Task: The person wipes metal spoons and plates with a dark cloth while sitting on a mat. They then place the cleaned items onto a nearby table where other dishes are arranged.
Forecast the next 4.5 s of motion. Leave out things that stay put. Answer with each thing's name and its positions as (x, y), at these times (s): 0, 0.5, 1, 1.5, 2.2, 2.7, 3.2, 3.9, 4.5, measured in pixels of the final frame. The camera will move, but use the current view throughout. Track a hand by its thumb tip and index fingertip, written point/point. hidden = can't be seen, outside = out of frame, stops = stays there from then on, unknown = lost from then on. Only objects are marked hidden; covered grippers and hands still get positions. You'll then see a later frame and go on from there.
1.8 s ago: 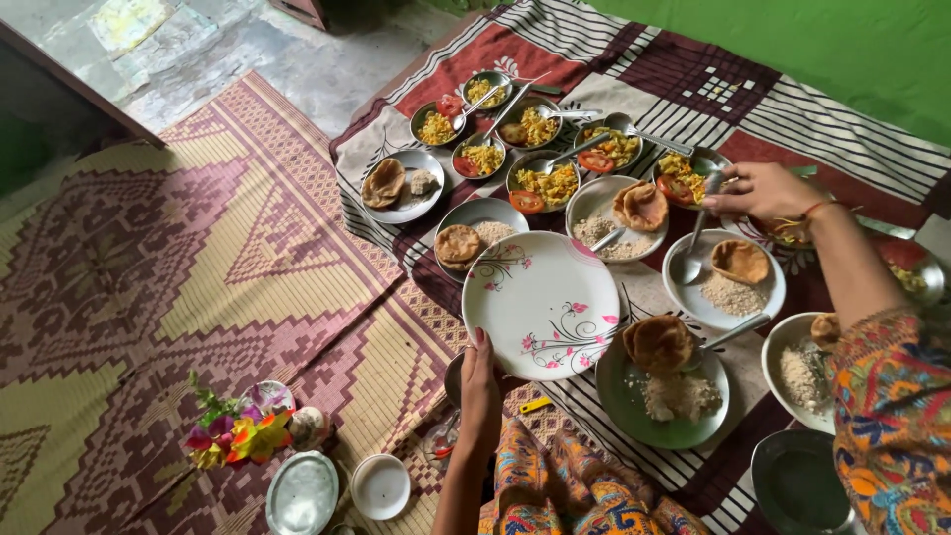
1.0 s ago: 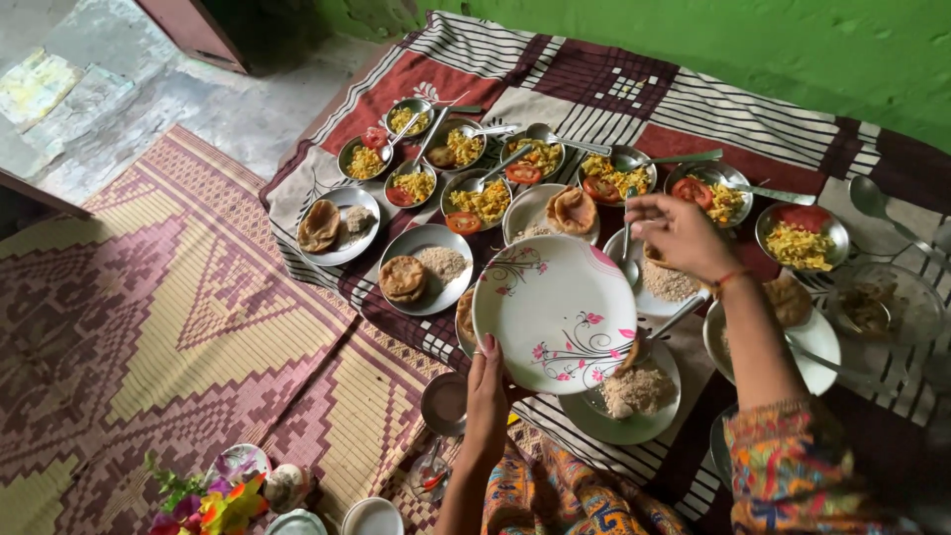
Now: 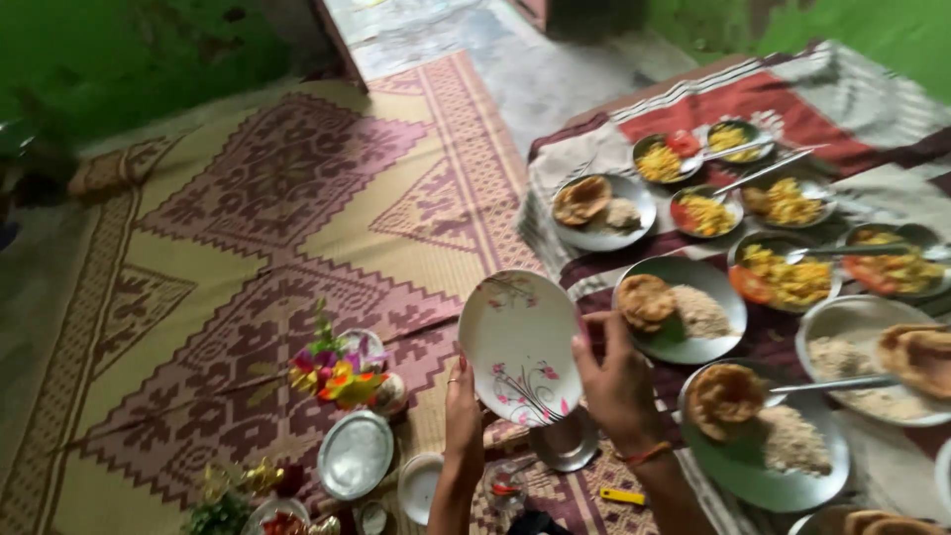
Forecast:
white floral plate: (522, 348) (486, 410) (522, 457) (414, 526) outside outside (325, 513) (358, 530) outside
left hand: (464, 363)/(473, 352) (427, 506)/(447, 480) outside outside outside outside outside outside outside
right hand: (577, 339)/(589, 322) (519, 412)/(533, 394) (552, 467)/(550, 455) outside/(454, 520) outside outside (386, 486)/(403, 456) (427, 470)/(424, 451) outside/(442, 510)

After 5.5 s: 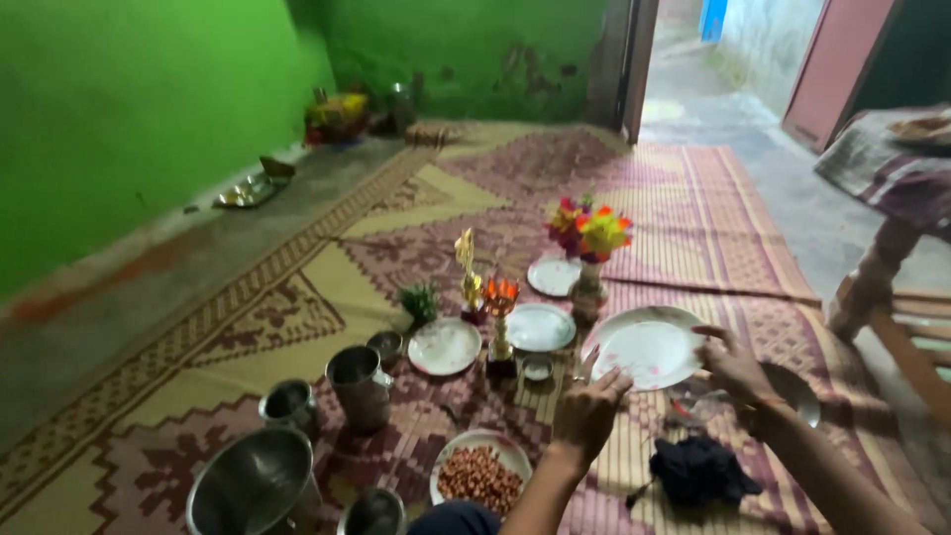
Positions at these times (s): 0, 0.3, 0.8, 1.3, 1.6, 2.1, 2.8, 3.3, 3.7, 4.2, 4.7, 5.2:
white floral plate: (646, 348) (615, 398) (587, 408) (574, 399) (571, 393) (582, 399) (598, 421) (620, 432) (627, 421) (614, 437) (611, 412) (588, 388)
dark cloth: (701, 473) (701, 473) (701, 473) (701, 473) (701, 473) (664, 417) (607, 391) (619, 442) (668, 389) (586, 389) (638, 409) (626, 434)
left hand: (621, 394)/(629, 380) (581, 420)/(598, 422) (557, 432)/(570, 426) (546, 421)/(559, 411) (537, 420)/(535, 385) (561, 413)/(557, 400) (572, 433)/(567, 420) (575, 422)/(575, 421) (582, 418)/(578, 420) (574, 424)/(584, 420) (574, 395)/(580, 404) (535, 368)/(547, 371)
right hand: (705, 347)/(698, 335) (662, 399)/(655, 392) (626, 419)/(632, 404) (607, 416)/(615, 397) (614, 412)/(618, 395) (669, 432)/(665, 404) (613, 412)/(612, 380) (630, 473)/(614, 433) (665, 407)/(666, 391) (578, 414)/(575, 392) (642, 423)/(644, 406) (635, 416)/(636, 412)

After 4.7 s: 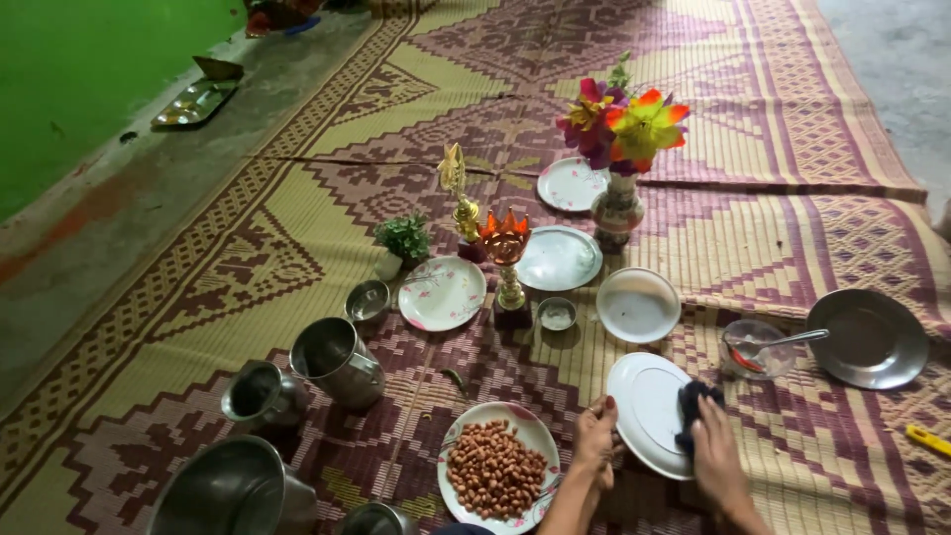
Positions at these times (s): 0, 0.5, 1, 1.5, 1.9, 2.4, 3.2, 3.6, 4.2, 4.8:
white floral plate: (658, 415) (628, 386) (598, 367) (616, 364) (610, 378) stops
white floral plate: (441, 293) (441, 293) (441, 293) (442, 294) (455, 315) (497, 359) (762, 495) (758, 464) (770, 498) (777, 510)
dark cloth: (695, 410) (680, 448) (680, 448) (680, 448) (680, 448) (692, 436) (781, 422) (804, 437) (860, 492) (736, 487)
small clear bowl with a spoon in it: (755, 351) (755, 351) (755, 351) (755, 351) (755, 351) (755, 351) (787, 350) stops
left hand: (610, 397)/(618, 401) (558, 373)/(573, 371) (480, 330)/(486, 333) (457, 321)/(461, 333) (469, 334)/(458, 339) (490, 378)/(483, 377) (692, 490)/(687, 474) (696, 473)/(659, 442) (714, 484)/(685, 447) (697, 489)/(680, 446)
right hand: (698, 421)/(701, 395) (690, 417)/(691, 406) (642, 402)/(632, 389) (650, 426)/(624, 396) (650, 423)/(624, 395) (691, 460)/(684, 417) (791, 429)/(783, 363) (803, 449)/(804, 420) (861, 505)/(867, 472) (740, 480)/(725, 431)

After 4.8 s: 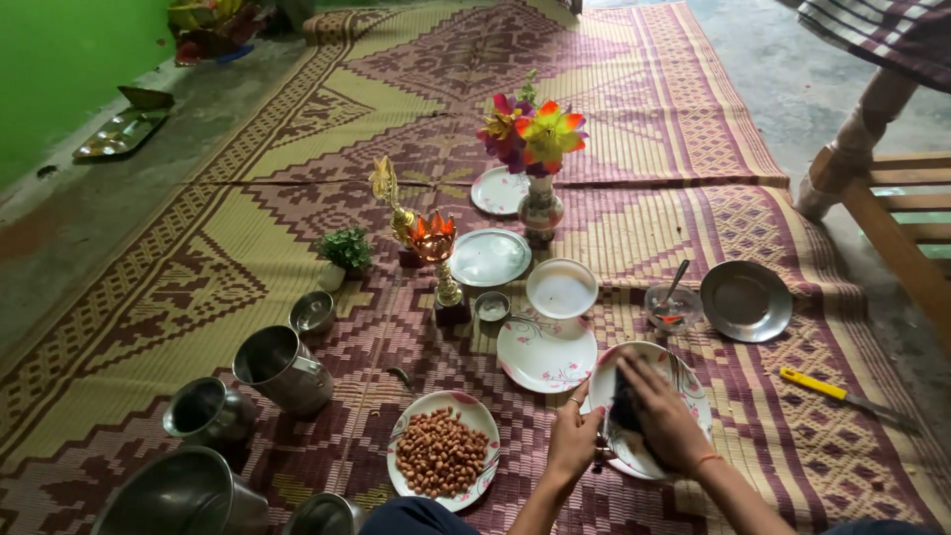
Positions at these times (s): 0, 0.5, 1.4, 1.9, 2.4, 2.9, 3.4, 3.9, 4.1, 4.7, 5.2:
white floral plate: (648, 404) (624, 374) (592, 358) (585, 327) (586, 300) (593, 316) (587, 329) (634, 342) (629, 353) (615, 350) (609, 354)
dark cloth: (627, 401) (612, 403) (594, 426) (592, 333) (531, 316) (557, 325) (556, 368) (629, 307) (541, 361) (588, 336) (575, 371)
left hand: (600, 409)/(589, 380) (575, 393)/(560, 369) (546, 364)/(561, 356) (533, 325)/(553, 324) (513, 312)/(539, 309) (538, 330)/(556, 326) (524, 334)/(543, 326) (566, 342)/(571, 338) (568, 353)/(567, 344) (555, 346)/(556, 348) (542, 352)/(548, 351)
right hand: (634, 399)/(620, 360) (604, 421)/(620, 379) (623, 418)/(599, 396) (619, 329)/(620, 289) (535, 323)/(516, 301) (574, 313)/(581, 284) (604, 384)/(587, 368) (660, 289)/(667, 273) (568, 366)/(574, 337) (613, 322)/(618, 293) (577, 414)/(569, 374)

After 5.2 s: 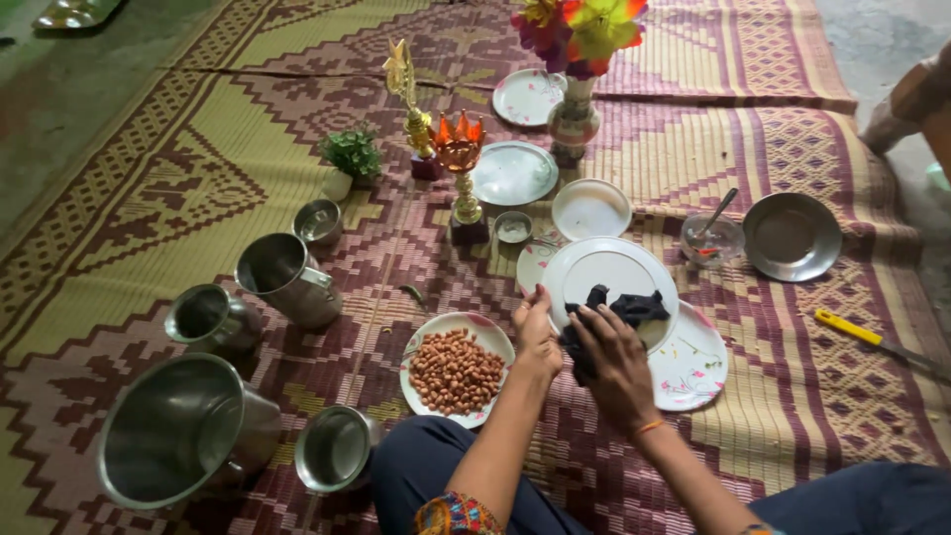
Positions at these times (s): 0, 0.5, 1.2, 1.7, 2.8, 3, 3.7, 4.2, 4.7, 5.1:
white floral plate: (609, 297) (597, 287) (579, 260) (543, 268) stops
white floral plate: (679, 358) (679, 358) (679, 358) (679, 358) (625, 317) (637, 332) (616, 303) (605, 307) (615, 324) (613, 321)
dark cloth: (609, 324) (704, 335) (715, 365) (752, 335) (666, 341) (599, 361) (627, 330) (649, 341) (593, 362) (665, 353)
left hand: (540, 287)/(546, 287) (531, 276)/(542, 276) (575, 310)/(597, 292) (599, 316)/(600, 292) (581, 310)/(598, 320) (571, 303)/(588, 323) (568, 297)/(579, 305) (549, 288)/(564, 299) (573, 298)/(594, 309) (548, 283)/(579, 294)
right hand: (574, 361)/(574, 317) (712, 327)/(721, 301) (711, 356)/(731, 335) (744, 330)/(748, 317) (657, 342)/(664, 311) (587, 359)/(579, 317) (614, 334)/(634, 307) (639, 363)/(624, 330) (597, 386)/(584, 336) (658, 380)/(648, 347)

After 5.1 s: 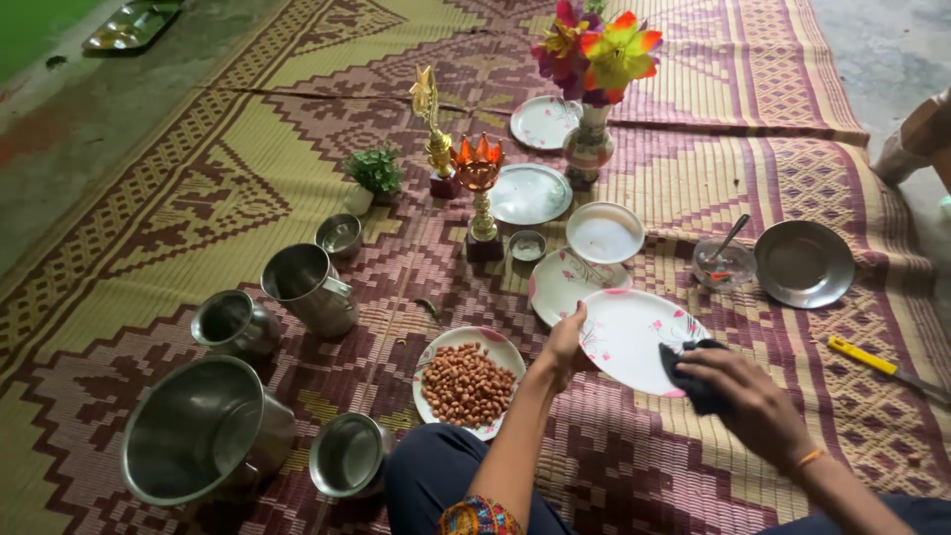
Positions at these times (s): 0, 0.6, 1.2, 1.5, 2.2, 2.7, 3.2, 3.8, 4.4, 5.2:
white floral plate: (643, 342) (695, 318) (680, 358) (675, 342) (641, 337) (605, 303) (599, 284) (613, 287) (769, 364) (857, 386)
dark cloth: (697, 374) (781, 325) (655, 310) (703, 317) (680, 362) (721, 392) (732, 399) stops
left hand: (581, 301)/(610, 314) (615, 306)/(632, 310) (633, 318)/(644, 337) (617, 310)/(630, 322) (584, 306)/(595, 313) (627, 322)/(621, 309) (601, 332)/(616, 319) (621, 335)/(623, 316) (716, 415)/(718, 377) (772, 354)/(749, 338)
right hand: (691, 400)/(681, 366) (775, 311)/(787, 297) (651, 305)/(650, 285) (701, 312)/(708, 290) (664, 386)/(663, 353) (681, 355)/(689, 338) (642, 326)/(636, 323) (645, 321)/(655, 324) (803, 404)/(793, 410) (843, 437)/(872, 450)

